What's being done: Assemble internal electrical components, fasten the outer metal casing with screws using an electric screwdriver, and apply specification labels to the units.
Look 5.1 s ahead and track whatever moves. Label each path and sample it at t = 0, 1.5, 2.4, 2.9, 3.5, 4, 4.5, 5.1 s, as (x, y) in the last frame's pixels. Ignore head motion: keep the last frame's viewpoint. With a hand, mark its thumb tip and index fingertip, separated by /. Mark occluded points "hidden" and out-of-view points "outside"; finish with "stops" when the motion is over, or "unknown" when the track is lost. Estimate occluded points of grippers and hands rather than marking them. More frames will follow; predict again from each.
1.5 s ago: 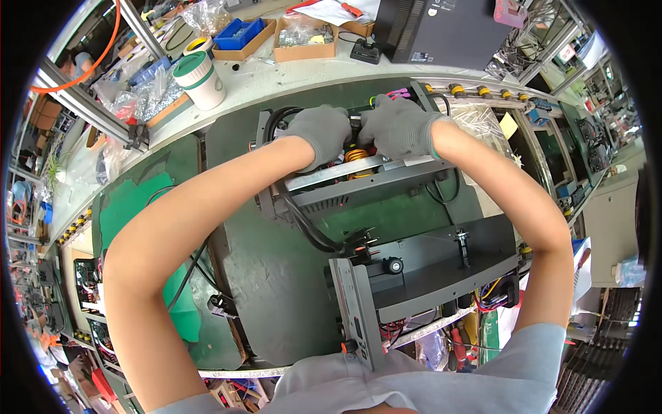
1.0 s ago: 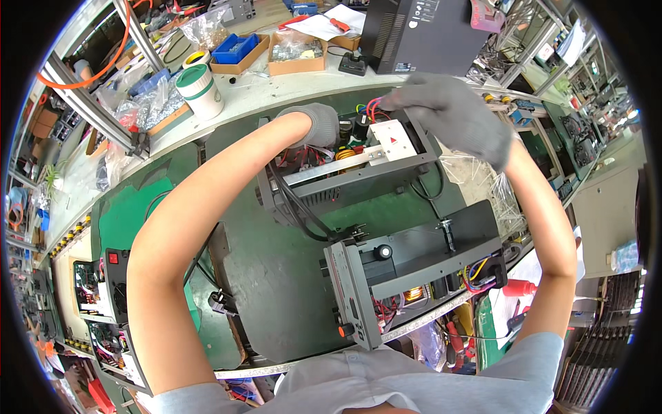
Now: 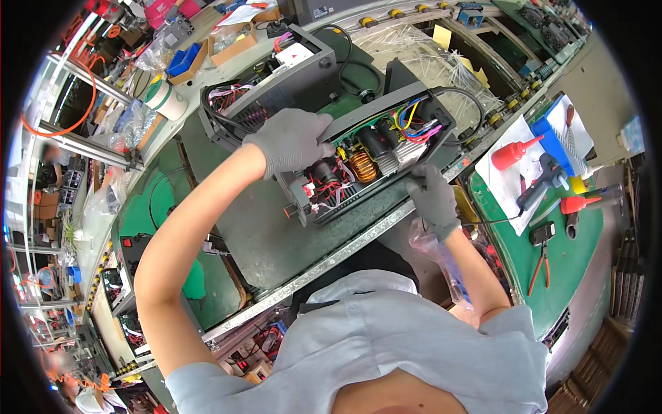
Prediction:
open grey welder chassis: (367, 150) (343, 178) (347, 177) (350, 179) (339, 187) (340, 186) (346, 183) (342, 181)
blue hot glue gun: (543, 181) (543, 181) (552, 177) (504, 132) (378, 124) (373, 125) (413, 70) (426, 57)
left hand: (329, 147)/(318, 136) (314, 176)/(320, 174) (319, 168)/(319, 167) (315, 173)/(326, 168) (318, 171)/(318, 172) (317, 171)/(317, 170) (321, 173)/(320, 171) (317, 174)/(321, 173)
right hand: (411, 185)/(413, 175) (449, 146)/(434, 131) (544, 172)/(540, 170) (499, 220)/(488, 153) (392, 161)/(406, 139) (379, 162)/(400, 137) (417, 120)/(416, 90) (447, 105)/(430, 78)

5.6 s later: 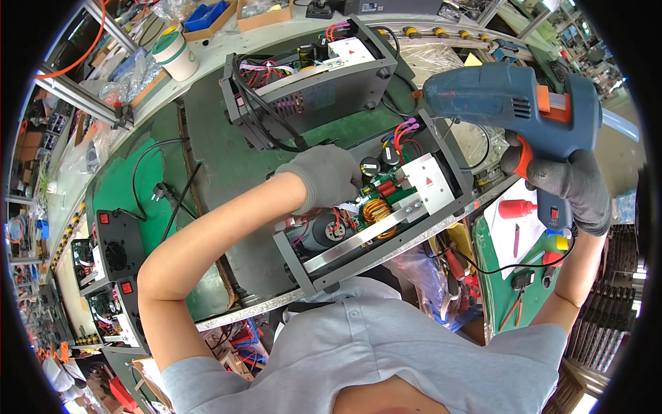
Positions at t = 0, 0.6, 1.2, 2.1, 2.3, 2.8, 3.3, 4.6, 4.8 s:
blue hot glue gun: (517, 109) (515, 99) (537, 107) (444, 34) (387, 8) (326, 16) (320, 32) (581, 282) (551, 240)
left hand: (351, 188)/(351, 187) (347, 194)/(351, 194) (350, 195)/(346, 193) (296, 66)/(303, 64) (297, 68)/(300, 70) (295, 73)/(294, 73) (293, 66)/(292, 69) (330, 150)/(321, 142) (344, 182)/(334, 174)
right hand: (533, 174)/(516, 135) (532, 164)/(511, 122) (548, 176)/(532, 135) (463, 74)/(447, 49) (400, 36)/(391, 23) (344, 39)/(351, 36) (334, 57)/(358, 45) (564, 283)/(572, 277) (538, 240)/(538, 242)

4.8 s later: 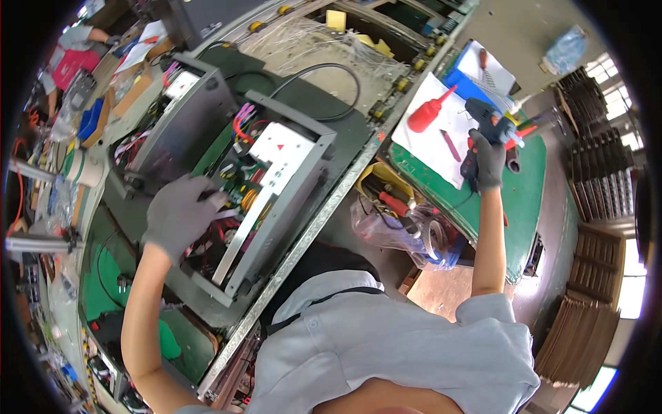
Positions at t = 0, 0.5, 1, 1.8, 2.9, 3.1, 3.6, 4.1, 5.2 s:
blue hot glue gun: (488, 126) (464, 134) stops
dark green work pallet: (207, 160) (207, 160) (207, 160) (207, 160) (207, 160) (207, 160) (207, 160) (205, 189) (248, 81)
worn pallet with bright green patch: (114, 290) (114, 290) (114, 290) (114, 290) (114, 290) (114, 290) (114, 290) (114, 290) (158, 290)
open grey welder chassis: (141, 398) (141, 398) (141, 398) (141, 398) (141, 398) (141, 398) (141, 398) (141, 398) (165, 390)
left hand: (219, 196)/(213, 193) (233, 201)/(223, 196) (232, 200)/(231, 195) (237, 202)/(244, 199) (215, 187)/(208, 187) (133, 259)/(122, 251) (182, 277)/(168, 275) (184, 253)/(172, 241) (119, 377)/(113, 374)
right hand: (474, 135)/(476, 137) (477, 141)/(479, 137) (279, 184)/(266, 178) (276, 182)/(270, 178) (372, 58)/(357, 51) (365, 73)/(364, 62) (345, 134)/(334, 120) (246, 265)/(240, 263) (200, 293)/(198, 288)

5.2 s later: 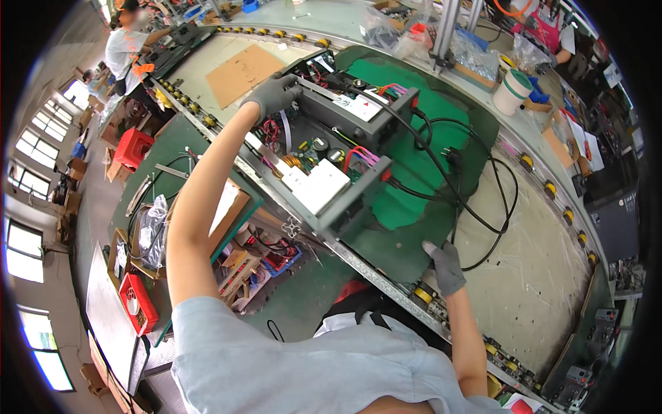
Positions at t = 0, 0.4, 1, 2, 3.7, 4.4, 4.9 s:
worn pallet with bright green patch: (403, 171) (462, 214) (481, 238) stops
open grey welder chassis: (310, 176) (427, 268) (482, 309) stops
open grey welder chassis: (346, 103) (462, 177) (520, 233) stops
black power cord with plug: (455, 191) (455, 191) (566, 277) (566, 298) stops
left hand: (298, 89)/(295, 78) (416, 182)/(424, 154) (493, 270)/(509, 275) (497, 275)/(496, 271) (477, 286)/(479, 286) (509, 198)/(507, 197) (494, 188)/(497, 188)
right hand: (427, 244)/(424, 235) (500, 313)/(502, 307) (554, 287)/(559, 274) (491, 323)/(491, 314) (551, 282)/(545, 274) (538, 246)/(528, 234) (561, 366)/(573, 355)

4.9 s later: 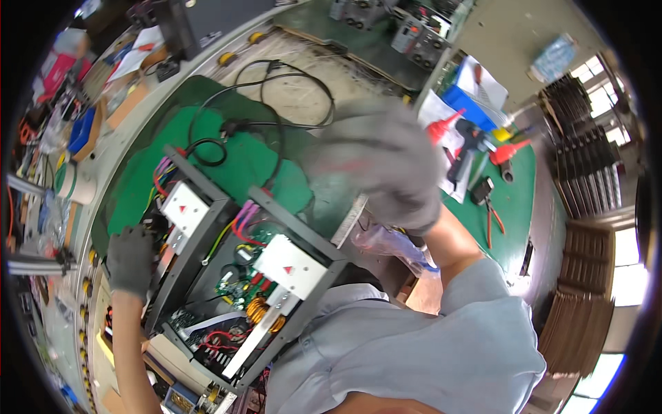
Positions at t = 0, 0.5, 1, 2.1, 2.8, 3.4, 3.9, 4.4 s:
blue hot glue gun: (465, 145) (478, 140) (381, 71) (140, 223) (242, 321) (222, 323) (547, 153) (477, 137)
left hand: (144, 251)/(144, 244) (119, 237)/(113, 221) (133, 281)/(118, 266) (139, 280)/(129, 267) (133, 270)/(127, 259) (133, 268)/(128, 259) (134, 277)/(126, 265) (133, 283)/(124, 270)
right hand: (347, 179)/(322, 164) (467, 143)/(470, 143) (442, 176)/(408, 88) (185, 227)/(176, 191) (324, 315)/(314, 281) (307, 305)/(292, 264) (546, 176)/(539, 148) (466, 139)/(469, 142)

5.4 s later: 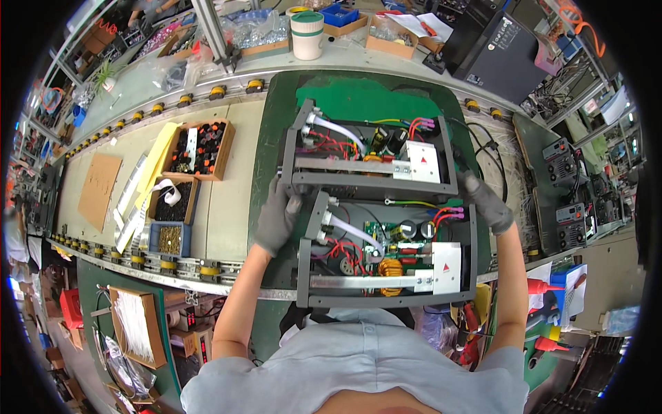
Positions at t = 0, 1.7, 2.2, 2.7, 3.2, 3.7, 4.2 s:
red power screwdriver: hidden hidden (548, 155) (528, 182) (546, 195) (563, 192) (569, 190)
small blue bin of brass screws: (169, 239) (169, 239) (169, 239) (199, 243) (216, 239) (211, 239) (210, 240)
cardboard box of black screws: (173, 201) (173, 201) (191, 196) (197, 198) stops
left hand: (301, 200)/(294, 181) (194, 211)/(186, 212) (210, 211)/(210, 210) (221, 206)/(219, 208) (214, 238)/(213, 233) (192, 236)/(197, 225) (186, 236)/(192, 227)

